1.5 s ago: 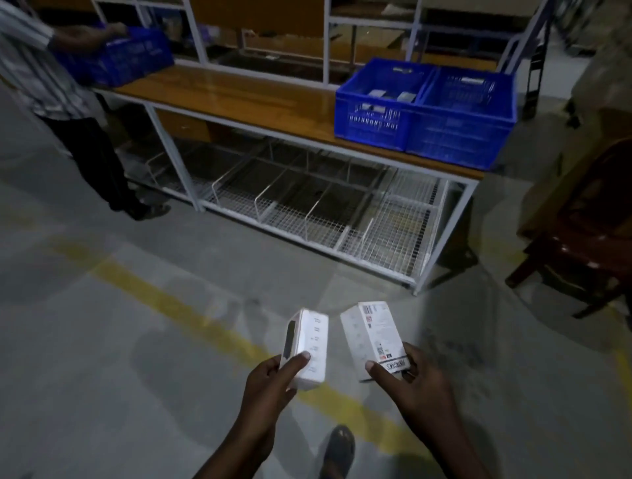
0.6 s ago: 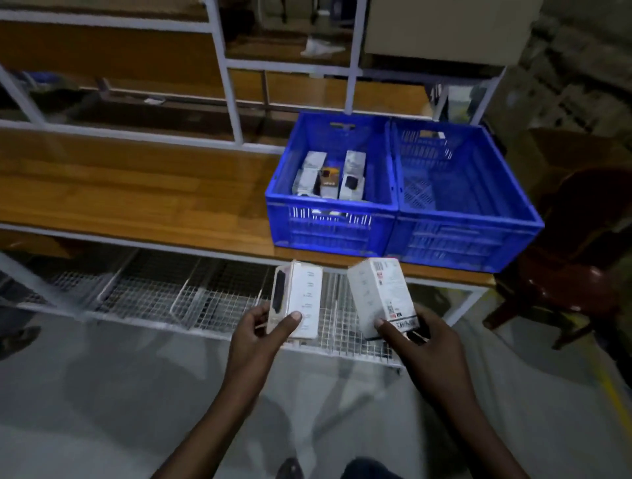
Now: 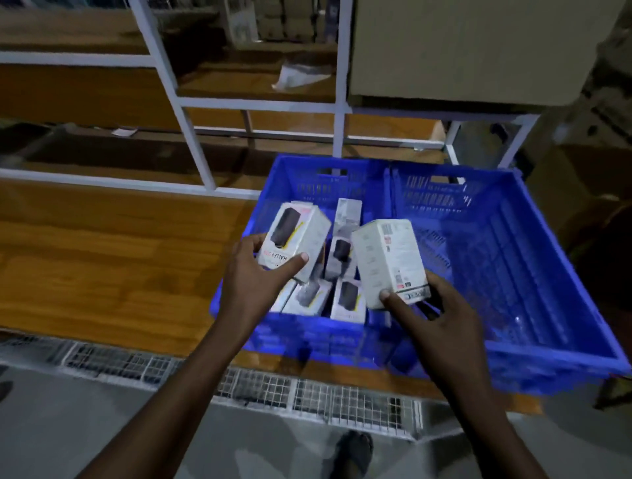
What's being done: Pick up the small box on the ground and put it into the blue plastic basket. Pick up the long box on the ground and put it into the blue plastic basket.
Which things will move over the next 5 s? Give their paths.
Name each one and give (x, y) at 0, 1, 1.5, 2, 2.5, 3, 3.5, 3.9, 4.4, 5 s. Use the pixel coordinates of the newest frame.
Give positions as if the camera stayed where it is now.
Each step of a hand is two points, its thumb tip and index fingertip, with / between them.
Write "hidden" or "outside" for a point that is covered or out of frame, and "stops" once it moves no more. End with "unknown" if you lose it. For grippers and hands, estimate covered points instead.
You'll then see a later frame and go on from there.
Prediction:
small white box with black charger picture: (294, 240) (309, 197) (303, 203) (303, 203) (303, 203) (303, 203) (303, 203) hidden hidden hidden
small white box with barcode label: (390, 262) (359, 218) (349, 234) (365, 194) (357, 207) (357, 207) (357, 207) hidden hidden hidden
left hand: (304, 256)/(276, 242) (319, 197)/(288, 179) (320, 236)/(307, 217) (311, 237)/(312, 220) (317, 251)/(319, 233) (344, 293)/(352, 264) outside outside unknown
right hand: (388, 299)/(403, 279) (348, 204)/(368, 199) (331, 220)/(349, 222) (332, 188)/(354, 193) (329, 242)/(363, 232) (384, 318)/(402, 298) outside outside unknown

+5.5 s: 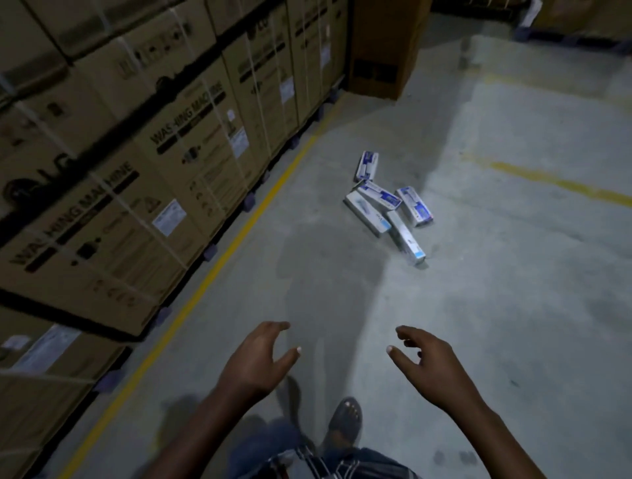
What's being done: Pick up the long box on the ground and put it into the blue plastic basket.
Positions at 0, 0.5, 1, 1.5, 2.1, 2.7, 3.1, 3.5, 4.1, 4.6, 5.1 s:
long blue and white Choice extension socket box: (379, 195) (379, 195) (379, 195) (379, 195) (379, 195) (379, 195) (379, 194) (382, 195) (381, 188) (387, 184) (393, 181)
left hand: (299, 347)/(288, 323) (310, 210)/(305, 202) (324, 128)/(322, 125) (356, 108)/(352, 108) (377, 110)/(370, 118) (355, 179)/(356, 182) (361, 182)/(359, 186) (366, 183)/(367, 187) (363, 177)/(361, 181) (366, 182)/(366, 184) (350, 209)/(363, 202)
right hand: (390, 348)/(397, 329) (370, 210)/(378, 205) (364, 133)/(372, 132) (392, 113)/(397, 117) (407, 118)/(412, 118) (394, 188)/(396, 193) (392, 200)/(393, 202) (394, 201)/(394, 202) (397, 188)/(398, 195) (403, 179)/(404, 187) (410, 176)/(409, 181)

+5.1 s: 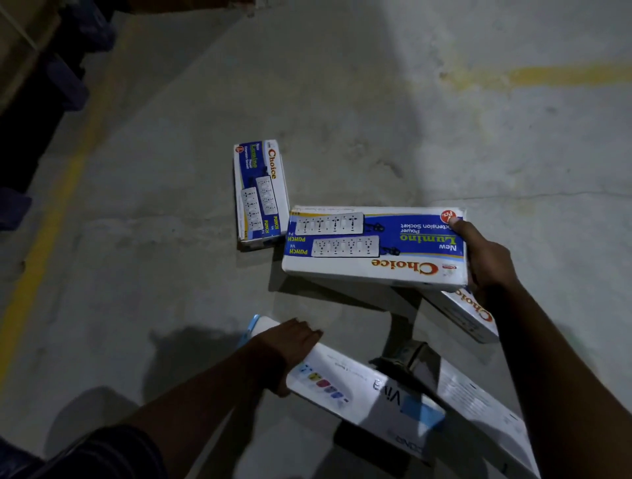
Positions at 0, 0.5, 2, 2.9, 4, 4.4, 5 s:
long blue and white Choice extension socket box: (375, 247) (461, 250) hidden hidden hidden hidden hidden
long white Viva box with light blue tab: (346, 390) (230, 285) hidden hidden hidden hidden hidden
left hand: (277, 404)/(304, 335) (241, 344)/(204, 277) unknown
right hand: (448, 222)/(444, 239) (614, 303)/(571, 287) unknown

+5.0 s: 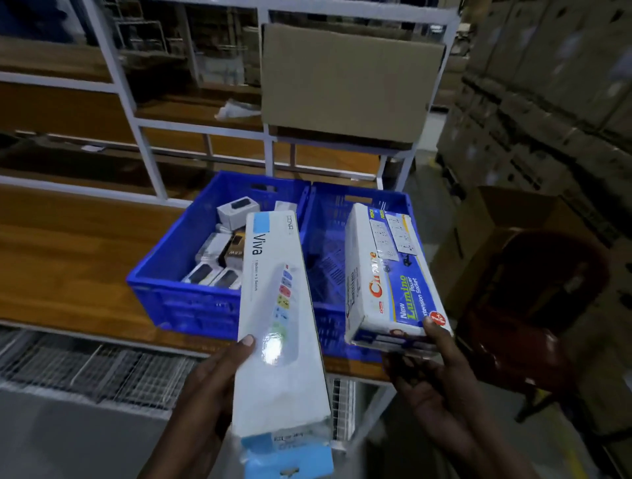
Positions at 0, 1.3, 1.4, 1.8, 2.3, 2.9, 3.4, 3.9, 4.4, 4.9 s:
long blue and white Choice extension socket box: (393, 277) (374, 175) (374, 175) (374, 175) (374, 175) (374, 175) (374, 175) (374, 175) (374, 175) hidden
long white Viva box with light blue tab: (279, 331) (334, 245) (344, 243) (368, 245) (374, 245) (334, 241) (325, 241) (324, 246) (324, 246) hidden
left hand: (255, 343)/(272, 337) (329, 237)/(329, 247) (338, 236)/(339, 244) (361, 238)/(363, 244) (352, 244)/(348, 244) (340, 250)/(332, 230) (337, 266)/(339, 245) (368, 287)/(372, 264) outside outside
right hand: (420, 325)/(401, 322) (364, 244)/(355, 258) (361, 247)/(355, 261) (380, 250)/(373, 256) (377, 247)/(375, 262) (348, 259)/(341, 260) (345, 261)/(344, 263) (390, 289)/(398, 278) outside unknown

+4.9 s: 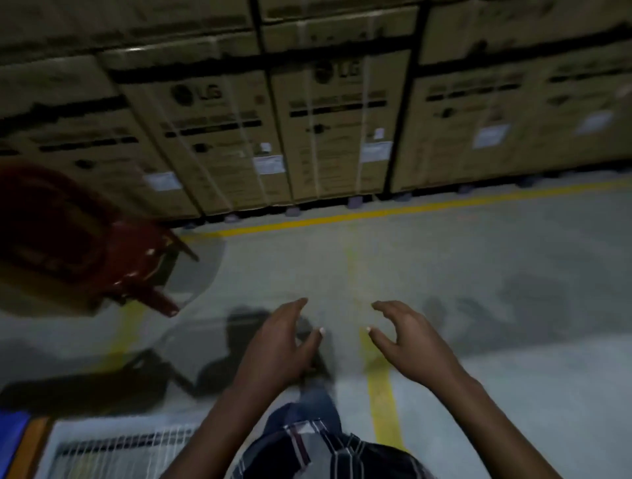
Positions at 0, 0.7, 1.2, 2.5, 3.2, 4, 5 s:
left hand: (321, 328)/(305, 296) (483, 238)/(470, 233) (615, 245)/(596, 245) outside outside outside outside
right hand: (369, 326)/(372, 302) (541, 289)/(550, 288) outside outside outside outside outside

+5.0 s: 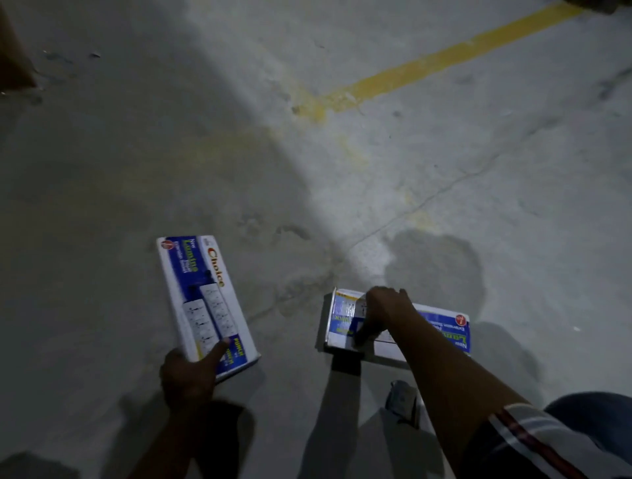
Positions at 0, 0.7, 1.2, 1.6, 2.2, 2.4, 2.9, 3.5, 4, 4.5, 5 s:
long blue and white Choice extension socket box: (206, 304) (259, 322) (198, 256) (68, 106) hidden hidden hidden hidden hidden hidden hidden
long blue and white Choice extension socket box: (398, 328) (367, 363) (309, 271) hidden hidden hidden hidden hidden hidden hidden hidden
left hand: (227, 341)/(205, 357) (256, 366)/(246, 363) (177, 298)/(173, 300) unknown
right hand: (353, 344)/(372, 305) (317, 337)/(341, 318) (308, 210)/(319, 220) unknown

